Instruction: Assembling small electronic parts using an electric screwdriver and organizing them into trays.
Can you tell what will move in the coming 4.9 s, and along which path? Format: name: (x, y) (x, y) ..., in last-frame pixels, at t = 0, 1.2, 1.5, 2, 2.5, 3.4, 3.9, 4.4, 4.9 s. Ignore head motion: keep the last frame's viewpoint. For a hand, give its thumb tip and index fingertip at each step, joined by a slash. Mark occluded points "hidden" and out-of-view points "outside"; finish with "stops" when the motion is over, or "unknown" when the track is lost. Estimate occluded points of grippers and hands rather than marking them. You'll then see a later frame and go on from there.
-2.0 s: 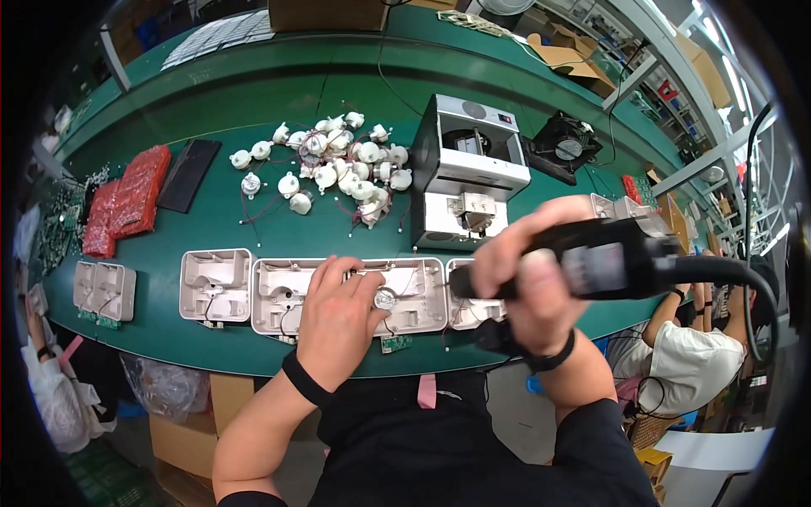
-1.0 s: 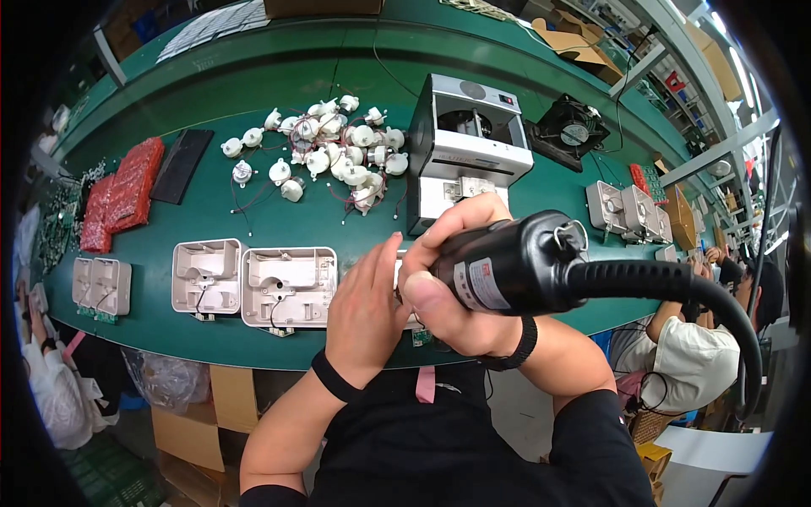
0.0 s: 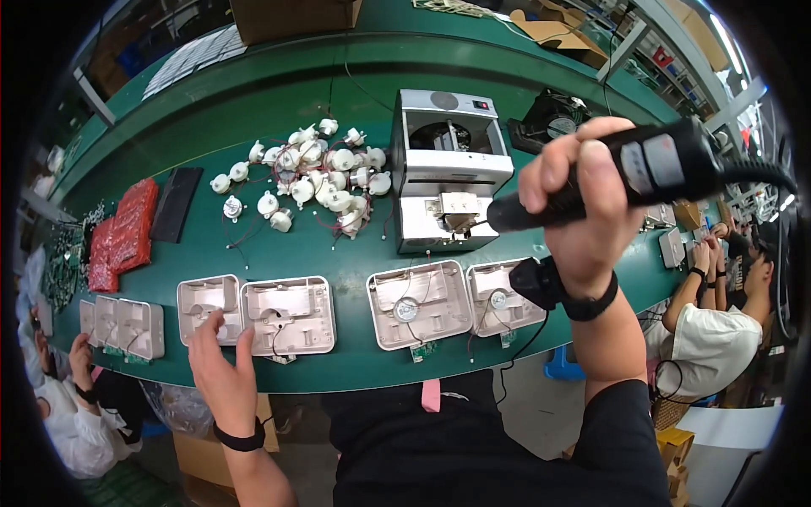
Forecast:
black electric screwdriver: (606, 177) (654, 304) (673, 328) (674, 331) (644, 332) (479, 287) (428, 255) (572, 169) (468, 286)
white plastic housing tray: (288, 316) (398, 308) (399, 308) (399, 308) (399, 308) (396, 303) (390, 319) (397, 302) (397, 302)
white plastic housing tray: (210, 309) (298, 302) stops
small white wired motor: (233, 208) (233, 208) (232, 204) (221, 248) (363, 317) (388, 307) stops
left hand: (245, 334)/(218, 315) (349, 321)/(330, 316) (237, 205)/(218, 201) (231, 255)/(206, 231) (358, 335)/(366, 304) (380, 312)/(392, 283) (378, 309)/(387, 283) (370, 351)/(366, 310) (379, 352)/(376, 315)
right hand: (589, 152)/(581, 133) (704, 308)/(684, 251) (699, 345)/(688, 284) (693, 342)/(686, 286) (650, 371)/(655, 288) (404, 303)/(444, 249) (371, 278)/(382, 243) (558, 133)/(557, 116) (392, 305)/(419, 229)

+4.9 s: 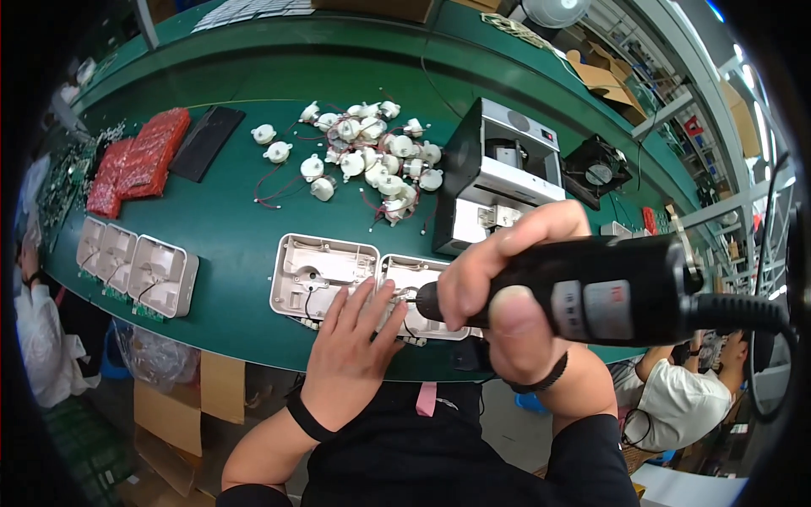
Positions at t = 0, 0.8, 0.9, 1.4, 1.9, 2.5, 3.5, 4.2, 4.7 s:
black electric screwdriver: (564, 292) (527, 279) (592, 289) (639, 215) (634, 267) (623, 356) (600, 365) (384, 201) (325, 213)
small white wired motor: (278, 152) (278, 152) (278, 152) (277, 154) (246, 249) (283, 288) (310, 283) stops
left hand: (393, 346)/(401, 308) (384, 346)/(396, 312) (358, 325)/(370, 288) (272, 168)/(279, 146) (254, 265)/(252, 231) (275, 287)/(283, 261) (320, 303)/(301, 280) (316, 287)/(307, 259) (313, 273)/(305, 248)
right hand: (497, 296)/(521, 233) (483, 294)/(508, 238) (570, 283)/(577, 231) (630, 180)/(623, 172) (641, 245)/(630, 219) (612, 377)/(604, 294) (533, 394)/(561, 303) (308, 229)/(326, 184) (259, 250)/(281, 219)

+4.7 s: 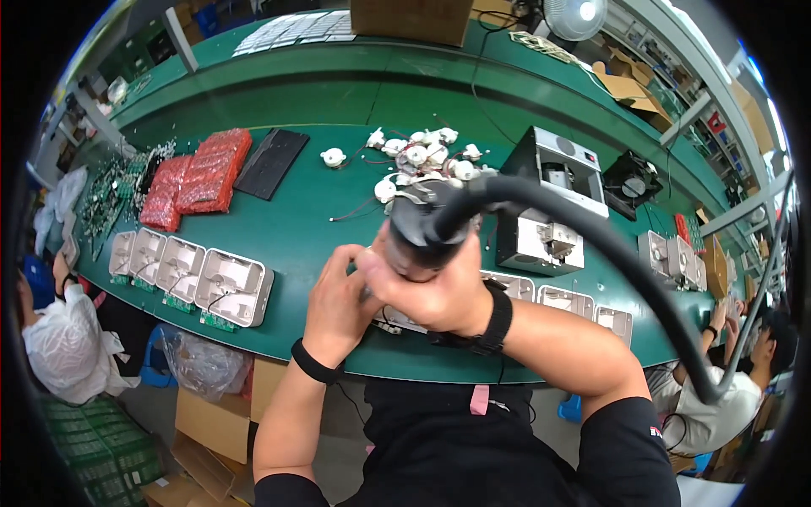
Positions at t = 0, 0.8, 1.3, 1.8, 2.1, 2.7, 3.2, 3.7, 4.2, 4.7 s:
black electric screwdriver: (422, 231) (587, 223) (645, 209) (471, 206) (434, 214) (459, 207) (639, 182) (570, 189) (609, 235) (609, 235)
white plastic housing tray: (509, 290) (509, 290) (509, 290) (509, 290) (509, 290) (509, 290) (509, 290) (509, 290) (509, 290) (532, 330)
white plastic housing tray: (403, 312) (403, 312) (403, 312) (415, 317) (410, 319) (411, 311) (420, 299) (406, 297) (409, 290) (413, 297)
small white wired motor: (390, 291) (393, 296) (406, 302) stops
left hand: (387, 286)/(379, 263) (388, 305)/(381, 282) (400, 311)/(368, 263) (409, 314)/(380, 265) (410, 313)/(383, 267) (404, 312)/(378, 266) (398, 343)/(361, 275) (446, 355)/(478, 282) (438, 346)/(456, 300) (432, 353)/(453, 309)
right hand: (361, 263)/(381, 235) (545, 230)/(554, 218) (629, 185)/(626, 178) (383, 247)/(398, 202) (366, 249)/(375, 217) (410, 225)/(423, 200) (637, 142)/(629, 160) (563, 176)/(565, 179) (622, 212)/(628, 188) (643, 340)/(649, 328)

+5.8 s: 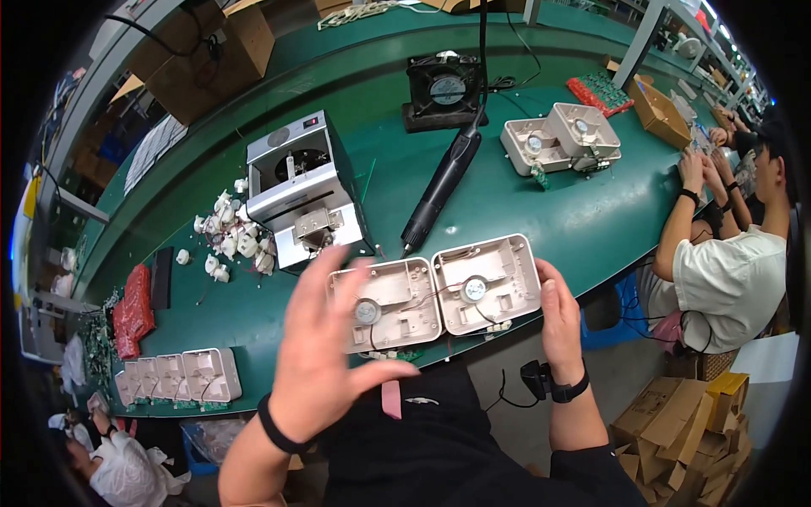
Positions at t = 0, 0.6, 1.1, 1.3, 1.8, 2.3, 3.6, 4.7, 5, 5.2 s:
white plastic housing tray: (489, 294) (557, 271) (626, 202) (624, 186) hidden hidden hidden hidden hidden hidden
white plastic housing tray: (390, 316) (463, 299) (566, 218) (570, 201) hidden hidden hidden hidden hidden hidden
white plastic housing tray: (487, 284) (561, 260) (626, 186) (624, 171) (616, 158) stops
white plastic housing tray: (387, 304) (467, 286) (570, 200) (572, 183) (567, 171) stops
white plastic housing tray: (210, 375) (210, 375) (210, 375) (210, 375) (210, 375) (210, 375) (354, 280) (332, 328) stops
white plastic housing tray: (171, 376) (171, 376) (171, 376) (171, 376) (171, 376) (171, 376) (302, 313) (305, 321) stops
white plastic housing tray: (147, 379) (147, 379) (147, 379) (147, 379) (147, 379) (147, 379) (237, 341) stops
white plastic housing tray: (132, 382) (132, 382) (132, 382) (132, 382) (132, 382) (131, 387) (184, 354) (186, 363) stops
small white wired motor: (474, 289) (545, 265) (616, 189) (614, 175) hidden hidden hidden hidden hidden hidden
small white wired motor: (366, 312) (454, 292) (569, 199) (571, 183) hidden hidden hidden hidden hidden hidden
small white wired motor: (184, 257) (184, 257) (184, 257) (184, 257) (184, 257) (184, 257) (184, 257) (173, 245) (169, 270) (241, 315)
small white wired motor: hidden hidden hidden hidden hidden hidden hidden hidden (175, 300) (237, 358)
left hand: (394, 353)/(364, 273) (432, 338)/(414, 293) (565, 237)/(530, 209) (568, 216)/(541, 193) (412, 314)/(414, 282) (135, 384)/(127, 382) (224, 357)/(217, 350) (179, 251)/(179, 241) (159, 276)/(172, 255) (213, 316)/(235, 296)
right hand: (543, 279)/(529, 263) (591, 268)/(578, 260) (646, 195)/(627, 198) (645, 178)/(627, 187) (618, 234)/(623, 226) (361, 389)/(349, 344) (422, 286)/(437, 241) (490, 298)/(503, 265) (399, 327)/(397, 289) (266, 343)/(240, 292)

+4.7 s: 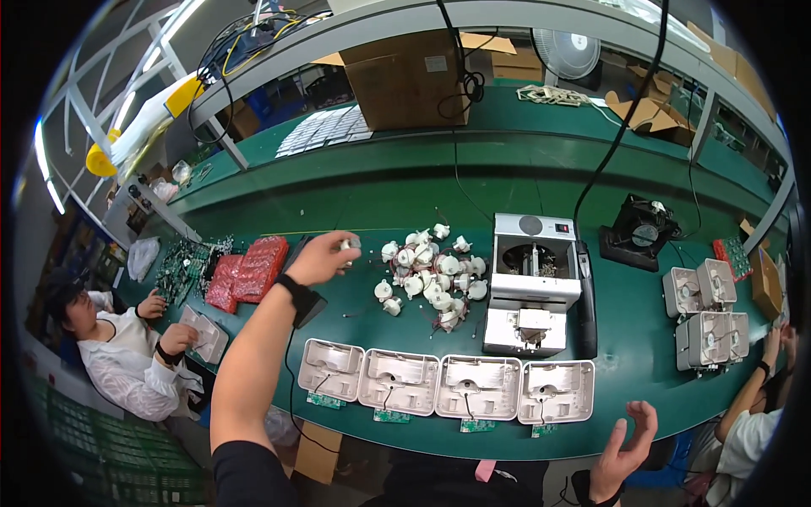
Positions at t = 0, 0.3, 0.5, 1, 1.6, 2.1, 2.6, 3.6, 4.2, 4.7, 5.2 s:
small white wired motor: (350, 245) (372, 282) (441, 365) (308, 302) (360, 373) (347, 342) (373, 298) (379, 302) (387, 306) (378, 306) (373, 307)
small white wired motor: hidden (368, 315) (422, 402) (382, 398) (337, 392) (328, 362) hidden hidden hidden hidden hidden
left hand: (357, 255)/(357, 244) (367, 285)/(381, 269) (418, 356)/(447, 347) (324, 310)/(317, 295) (372, 390)/(361, 358) (356, 353)/(344, 329) (389, 304)/(394, 284) (396, 308)/(394, 297) (399, 313)/(399, 301) (391, 308)/(389, 299) (387, 309)/(386, 299)
right hand: (621, 423)/(640, 402) (579, 428)/(594, 401) (490, 410)/(504, 366) (469, 421)/(474, 377) (417, 332)/(411, 301) (404, 305)/(405, 301) (406, 302)/(400, 297) (405, 305)/(412, 309) (409, 314)/(418, 317) (405, 305)/(410, 312) (415, 295)/(421, 290)

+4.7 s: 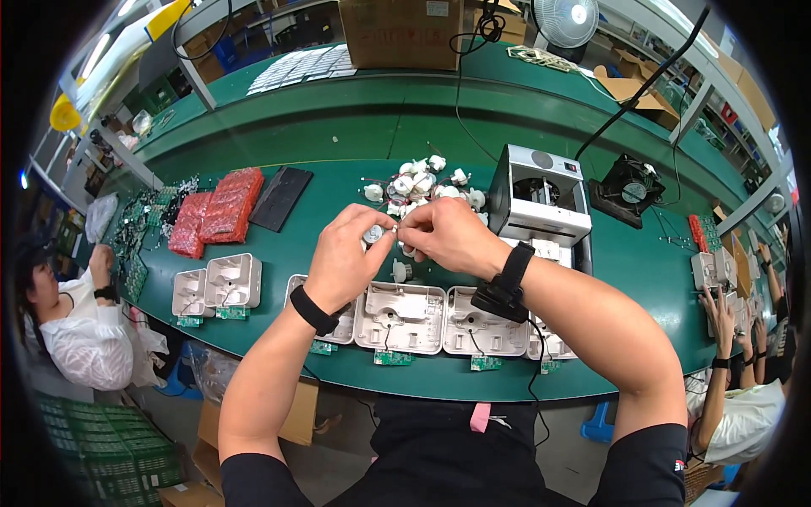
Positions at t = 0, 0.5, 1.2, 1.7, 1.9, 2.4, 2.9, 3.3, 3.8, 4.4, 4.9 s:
small white wired motor: (373, 234) (367, 236) (435, 349) (512, 410) (547, 382) (548, 334) stops
small white wired motor: hidden hidden (402, 371) (479, 422) (483, 420) (482, 429) (495, 435) (492, 412) (502, 420) (479, 363) (481, 324)
left hand: (388, 236)/(386, 227) (385, 237)/(383, 226) (434, 359)/(404, 308) (509, 436)/(505, 381) (516, 433)/(507, 381) (480, 433)/(496, 417) (492, 450)/(498, 423) (488, 426)/(493, 394) (494, 435)/(512, 411) (459, 371)/(478, 355) (459, 341)/(486, 329)
right hand: (404, 233)/(408, 242) (412, 224)/(418, 219) (419, 371)/(420, 319) (507, 428)/(520, 400) (544, 398)/(559, 373) (554, 346)/(554, 332) (557, 348)/(554, 335) (528, 404)/(529, 395) (530, 397)/(534, 394) (495, 427)/(499, 413) (510, 392)/(519, 378)

